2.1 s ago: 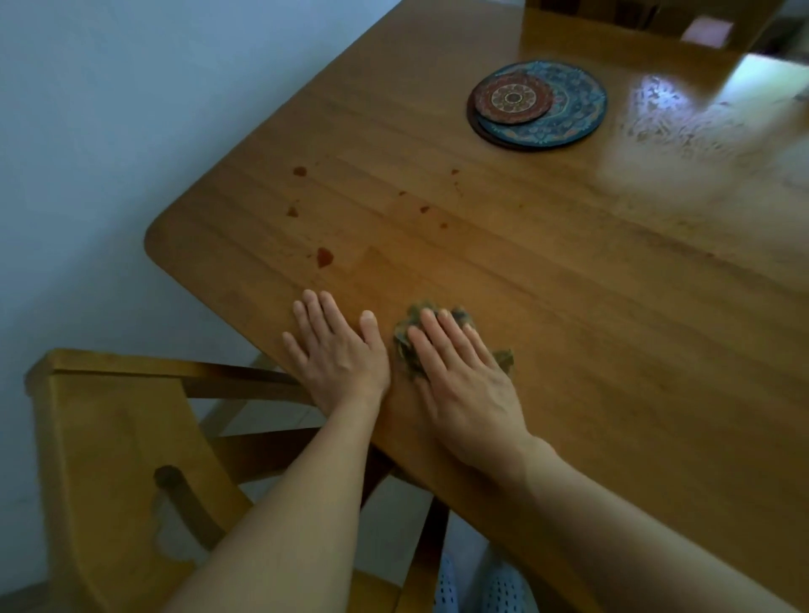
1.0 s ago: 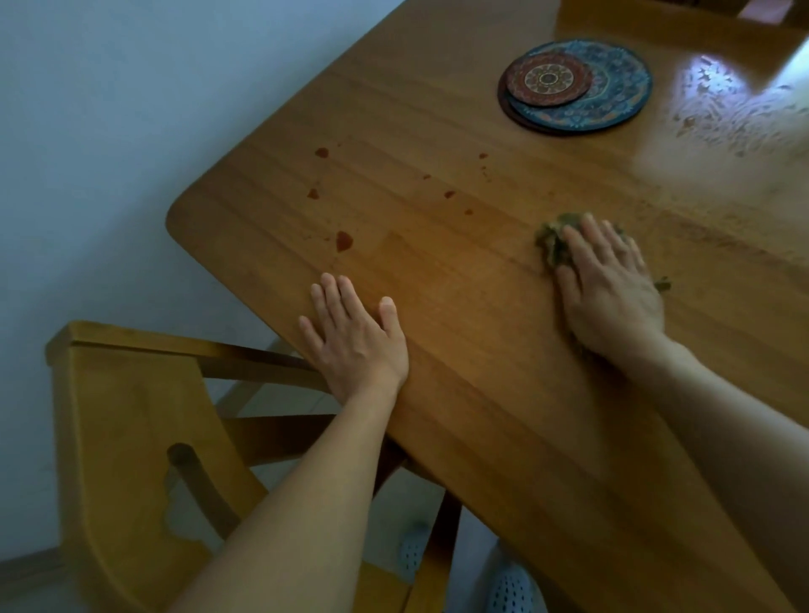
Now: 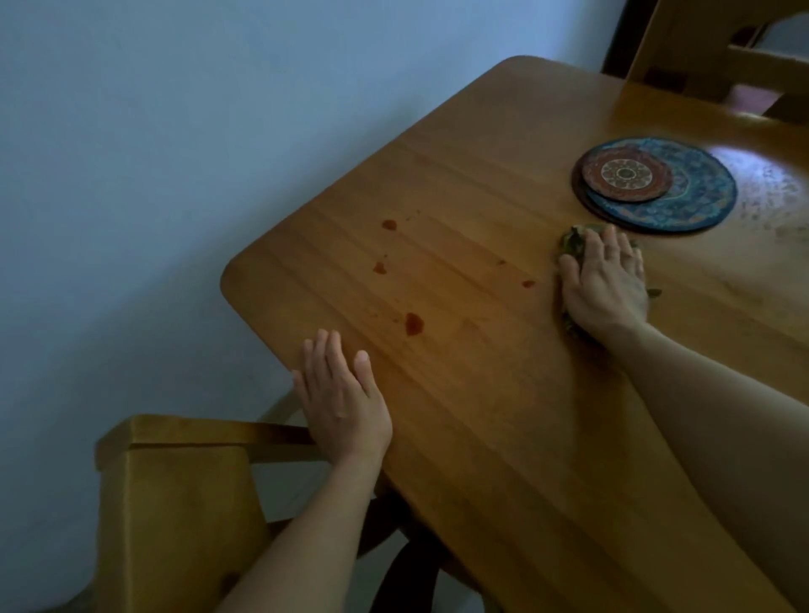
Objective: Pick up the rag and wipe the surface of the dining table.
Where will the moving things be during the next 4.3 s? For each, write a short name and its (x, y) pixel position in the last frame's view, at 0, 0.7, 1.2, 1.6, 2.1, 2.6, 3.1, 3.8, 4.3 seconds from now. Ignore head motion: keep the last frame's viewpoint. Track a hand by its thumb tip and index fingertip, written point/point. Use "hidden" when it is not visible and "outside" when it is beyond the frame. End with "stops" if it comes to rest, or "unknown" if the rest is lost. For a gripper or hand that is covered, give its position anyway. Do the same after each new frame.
olive green rag: (585, 268) (551, 301) (382, 323) (440, 393) (439, 352) (514, 351) (388, 397) (452, 262) (411, 319)
left hand: (358, 349)/(331, 329) (355, 351)/(331, 330) (353, 351)/(327, 329) (350, 350)/(327, 329) (349, 350)/(329, 330) (348, 350)/(329, 329) (347, 350)/(328, 331) (332, 317)/(308, 303) (325, 318)/(308, 303)
right hand: (567, 254)/(591, 230) (545, 305)/(538, 270) (367, 337)/(366, 295) (452, 375)/(418, 366) (441, 330)/(435, 296) (522, 332)/(502, 304) (368, 351)/(355, 321) (443, 243)/(484, 222) (412, 306)/(391, 282)

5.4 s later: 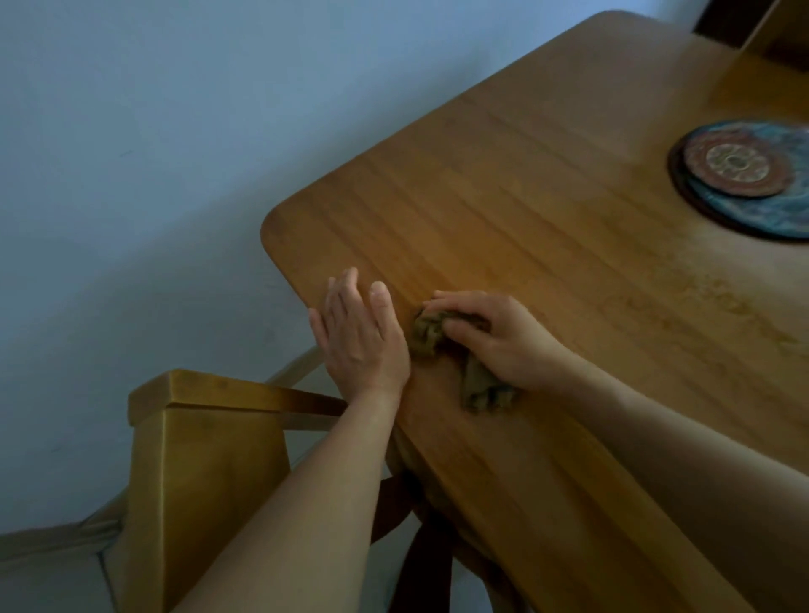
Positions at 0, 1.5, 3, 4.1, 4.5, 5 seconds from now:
olive green rag: (465, 358) (484, 232) outside outside outside outside
left hand: (372, 286)/(350, 267) (369, 301)/(355, 276) outside/(788, 454) outside/(783, 475) outside/(784, 488) outside
right hand: (446, 321)/(419, 311) (493, 226)/(487, 207) outside outside outside outside

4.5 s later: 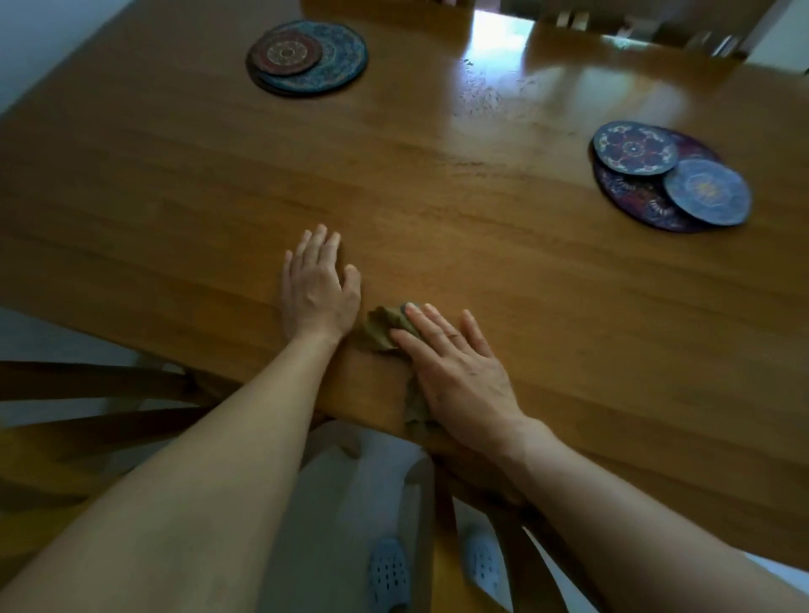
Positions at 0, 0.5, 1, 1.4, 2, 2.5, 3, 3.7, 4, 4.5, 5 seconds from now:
olive green rag: (398, 348) (716, 336) (757, 417) outside (784, 372) outside outside outside outside outside outside
left hand: (348, 260)/(333, 229) (521, 328)/(508, 281) (722, 371)/(702, 326) (733, 373)/(701, 327) (722, 368)/(704, 325) (800, 332)/(759, 320) outside outside outside outside outside
right hand: (422, 365)/(399, 332) (754, 357)/(740, 315) outside/(764, 405) outside outside outside outside outside outside outside outside

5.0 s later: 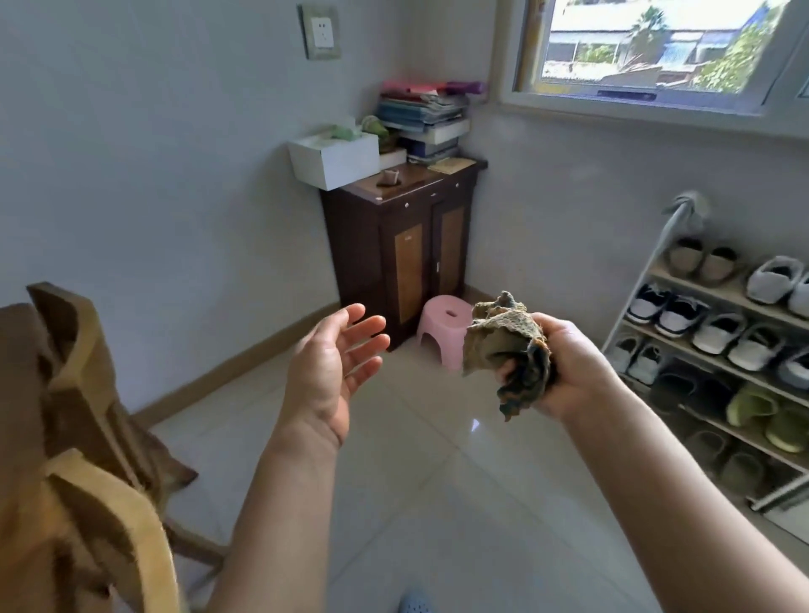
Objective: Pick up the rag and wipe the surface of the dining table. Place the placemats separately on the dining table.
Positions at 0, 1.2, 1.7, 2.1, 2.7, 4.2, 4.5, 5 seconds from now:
olive green rag: (508, 351) (388, 153) (379, 175) (376, 180) (375, 148) hidden hidden hidden
left hand: (345, 314)/(365, 309) (340, 162)/(346, 163) (351, 167)/(355, 169) (339, 171)/(344, 172) (291, 158)/(295, 157) outside outside outside
right hand: (504, 322)/(491, 319) (395, 154)/(385, 155) (379, 170)/(388, 175) (384, 172)/(392, 179) (322, 144)/(315, 141) outside outside outside

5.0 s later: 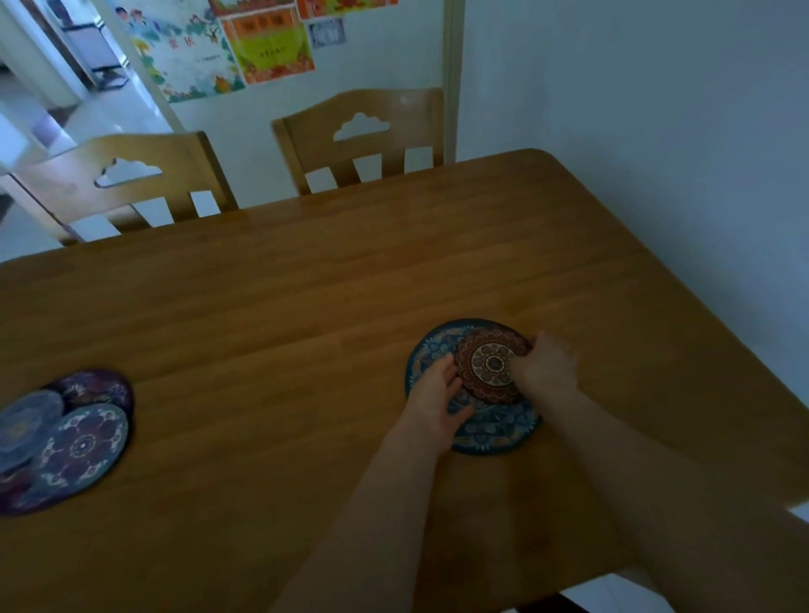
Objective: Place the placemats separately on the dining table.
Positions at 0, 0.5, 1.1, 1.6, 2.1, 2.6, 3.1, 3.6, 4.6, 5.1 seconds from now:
small red-brown round mat: (493, 364) (387, 342) (228, 377) (204, 358) (207, 274) (214, 261) (323, 244) (383, 213) stops
small grey-rimmed floral round mat: (82, 446) (82, 446) (99, 435) (103, 414) (128, 295) (120, 268) (123, 274) stops
left hand: (453, 356)/(451, 359) (325, 367)/(335, 366) (78, 419)/(52, 420) (77, 399)/(71, 403) (114, 310)/(110, 312) (112, 284)/(111, 286) (199, 276)/(205, 276) (253, 260)/(258, 259) (56, 387)/(57, 377) (3, 455)/outside
right hand: (513, 360)/(525, 351) (404, 329)/(409, 322) (230, 371)/(242, 359) (196, 355)/(217, 340) (204, 284)/(218, 270) (210, 271)/(220, 259) (317, 255)/(333, 249) (374, 220)/(389, 209) (162, 366)/(153, 359) (69, 433)/(62, 419)

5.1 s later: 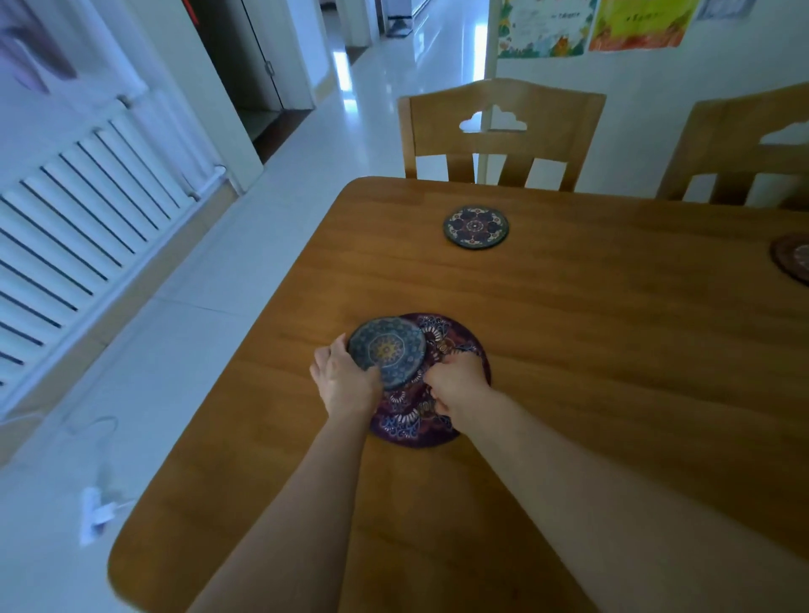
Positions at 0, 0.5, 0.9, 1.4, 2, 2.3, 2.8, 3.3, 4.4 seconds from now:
large teal round placemat: outside outside outside outside outside outside outside outside (620, 353)
small light blue round mat: (386, 351) (400, 425) (389, 550) (377, 550) stops
small purple round mat: (411, 386) (468, 426) (504, 504) (558, 547) outside outside outside outside outside
left hand: (372, 367)/(337, 336) (369, 423)/(356, 414) (359, 540)/(353, 523) (390, 521)/(361, 480) (646, 556)/(640, 546) (728, 596)/(725, 586) outside outside (640, 380)/(613, 362)
right hand: (432, 377)/(436, 363) (499, 418)/(496, 401) (548, 494)/(538, 483) (608, 546)/(601, 519) outside outside outside outside outside

